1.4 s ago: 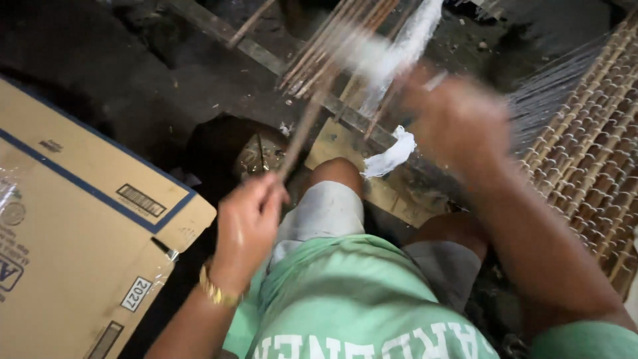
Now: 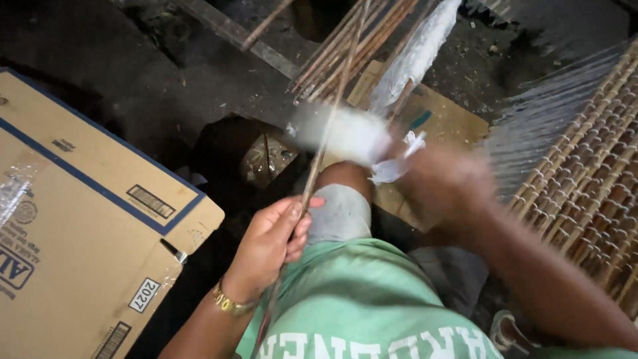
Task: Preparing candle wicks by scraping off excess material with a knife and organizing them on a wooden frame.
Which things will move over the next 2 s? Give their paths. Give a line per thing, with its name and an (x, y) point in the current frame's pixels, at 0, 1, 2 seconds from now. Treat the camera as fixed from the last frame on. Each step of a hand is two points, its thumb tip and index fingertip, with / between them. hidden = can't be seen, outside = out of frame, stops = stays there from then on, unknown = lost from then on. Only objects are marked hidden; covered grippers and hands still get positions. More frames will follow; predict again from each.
long thin wooden stick: (318, 160) (311, 144) (394, 140)
broad-bladed knife: (351, 137) (404, 50) (464, 42)
left hand: (300, 208)/(315, 214) (278, 222)/(286, 206) (331, 227)/(342, 212)
right hand: (418, 147)/(424, 143) (445, 130)/(445, 106) (474, 28)/(434, 26)

